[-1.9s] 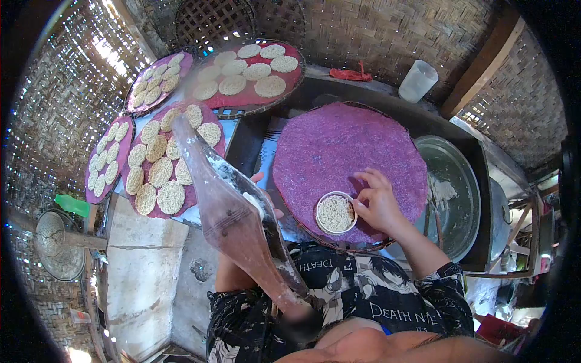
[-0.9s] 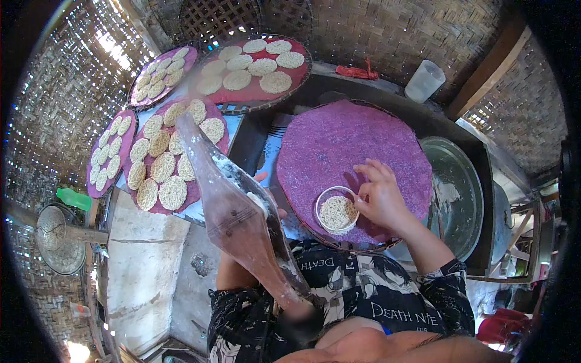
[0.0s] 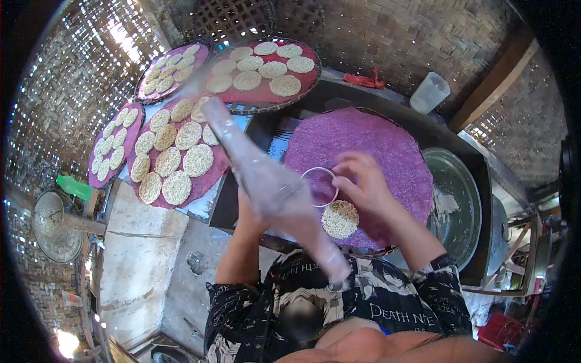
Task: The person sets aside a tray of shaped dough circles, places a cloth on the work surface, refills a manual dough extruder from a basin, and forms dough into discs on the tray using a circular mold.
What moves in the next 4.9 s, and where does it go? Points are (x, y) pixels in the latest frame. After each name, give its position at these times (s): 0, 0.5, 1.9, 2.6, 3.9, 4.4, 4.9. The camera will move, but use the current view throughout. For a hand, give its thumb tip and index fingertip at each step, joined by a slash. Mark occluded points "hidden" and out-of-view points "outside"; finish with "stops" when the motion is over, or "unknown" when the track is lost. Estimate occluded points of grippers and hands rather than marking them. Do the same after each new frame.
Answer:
wooden-handled dough extruder: (277, 195) (323, 179) (321, 178) (343, 151) (213, 213) (206, 220) (212, 236)
white ring mold: (319, 187) (313, 190) (313, 190) (313, 190) (318, 187) (346, 180) (374, 218)
left hand: (286, 192)/(275, 174) (232, 97)/(273, 88) (237, 116)/(263, 121) (302, 154)/(312, 126) (247, 200)/(232, 191) (245, 206)/(225, 202) (254, 228)/(236, 219)
right hand: (337, 184)/(336, 175) (372, 175)/(347, 196) (356, 186)/(361, 203) (375, 176)/(364, 167) (342, 179)/(346, 176) (370, 179)/(373, 178) (397, 219)/(401, 219)

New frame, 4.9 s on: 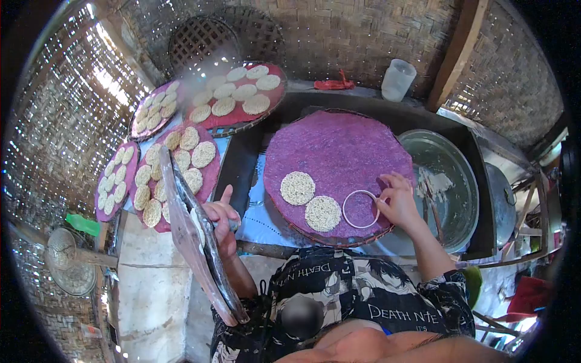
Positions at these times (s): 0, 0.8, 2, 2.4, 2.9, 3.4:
wooden-handled dough extruder: (195, 231) (345, 227) (435, 177) (427, 172) (428, 187) (423, 190)
white ring mold: (360, 209) hidden (328, 211) stops
left hand: (227, 221)/(214, 216) (324, 211)/(358, 212) (421, 172)/(442, 180) (417, 160)/(436, 171) (422, 172)/(440, 187) (424, 179)/(435, 190)
right hand: (379, 203)/(383, 203) (379, 255)/(387, 217) (498, 229)/(498, 224) (501, 222)/(503, 217) (441, 220)/(450, 198) (447, 205)/(451, 200)

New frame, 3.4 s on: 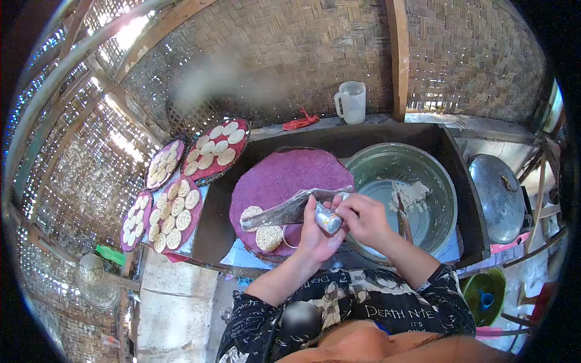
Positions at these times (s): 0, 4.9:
wooden-handled dough extruder: (304, 207) (260, 233)
wooden spatula: (403, 221) (399, 197)
left hand: (310, 197)/(325, 205) (252, 244)/(247, 238)
right hand: (339, 217)/(343, 211) (404, 199)/(407, 201)

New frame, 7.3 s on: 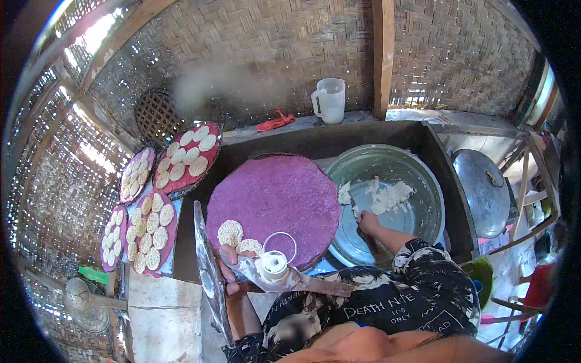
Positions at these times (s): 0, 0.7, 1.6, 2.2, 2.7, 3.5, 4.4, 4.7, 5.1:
wooden-handled dough extruder: (241, 269) (243, 282) (242, 279) (241, 280) (244, 289) (238, 282) (358, 214) (342, 199) (359, 204)
wooden spatula: (357, 213) (383, 193) (363, 206) (375, 203) (388, 193) (367, 212) (430, 184) (432, 194) (436, 185)
left hand: (237, 287)/(229, 280) (241, 301)/(231, 292) (238, 296)/(229, 287) (239, 303)/(231, 293) (242, 303)/(234, 293) (248, 285)/(240, 274) (368, 214)/(356, 188) (344, 188)/(347, 178) (364, 197)/(360, 182)
right hand: (357, 216)/(362, 217) (393, 198)/(395, 203) (366, 210)/(370, 212) (382, 207)/(383, 210) (394, 199)/(398, 199) (383, 216)/(386, 218) (413, 210)/(416, 201) (440, 206)/(445, 203) (413, 207)/(413, 204)

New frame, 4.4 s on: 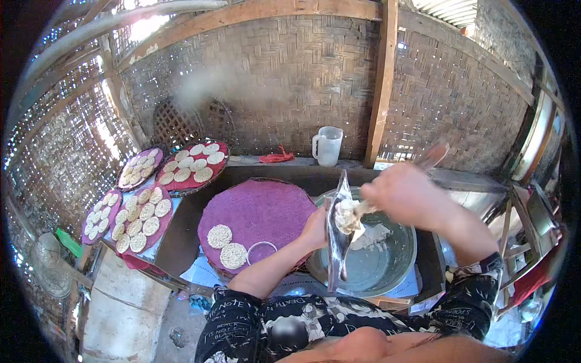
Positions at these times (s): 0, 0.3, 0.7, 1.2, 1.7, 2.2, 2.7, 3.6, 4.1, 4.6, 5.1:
wooden-handled dough extruder: (339, 227) (326, 216) (340, 224) (325, 211) (341, 220) (339, 217) (323, 205) (328, 206) (330, 206) (322, 202) (281, 224)
wooden spatula: (392, 186) (392, 189) (399, 192) (397, 185) (393, 187) (395, 184) (389, 181) (367, 225) (373, 220) (392, 222) hidden
left hand: (347, 227)/(339, 207) (329, 206)/(333, 199) (345, 218)/(343, 206) (321, 191)/(333, 191) (345, 209)/(344, 199) (342, 208)/(342, 200) (334, 203)/(333, 190) (321, 193)/(332, 192) (331, 199)/(336, 197) (333, 205)/(332, 193) (284, 231)/(288, 190)
right hand: (380, 205)/(382, 197) (399, 199)/(402, 194) (381, 209)/(382, 206) (409, 186)/(415, 183) (373, 205)/(373, 203) (399, 190)/(402, 189) (408, 190)/(411, 185) (369, 230)/(374, 224) (379, 219)/(382, 218) (394, 226)/(397, 223) (351, 224)/(310, 239)

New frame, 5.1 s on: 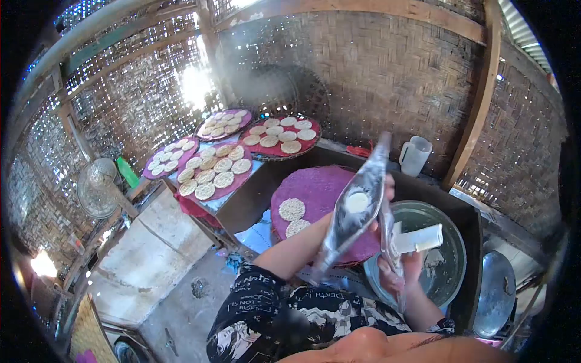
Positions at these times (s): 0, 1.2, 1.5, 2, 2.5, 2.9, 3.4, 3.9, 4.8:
wooden-handled dough extruder: (368, 216) (326, 208) (314, 211) (336, 219) (324, 213) (336, 214) (326, 216) (326, 194) (236, 219)
white ring mold: (326, 238) (326, 238) (326, 238) (326, 238) (326, 238) (326, 238) (326, 238) (326, 238) (326, 224)
left hand: (373, 223)/(386, 186) (332, 228)/(330, 213) (264, 174)/(291, 134) (293, 169)/(309, 173) (279, 166)/(292, 174) (293, 172)/(305, 182) (282, 173)/(296, 186) (328, 214)/(326, 196) (247, 207)/(254, 202)
right hand: (425, 238)/(386, 239) (348, 225)/(346, 202) (368, 220)/(340, 239) (370, 212)/(360, 243) (351, 219)/(347, 237) (358, 218)/(361, 232) (347, 227)/(350, 234) (347, 207)/(342, 201) (340, 216)/(346, 218)

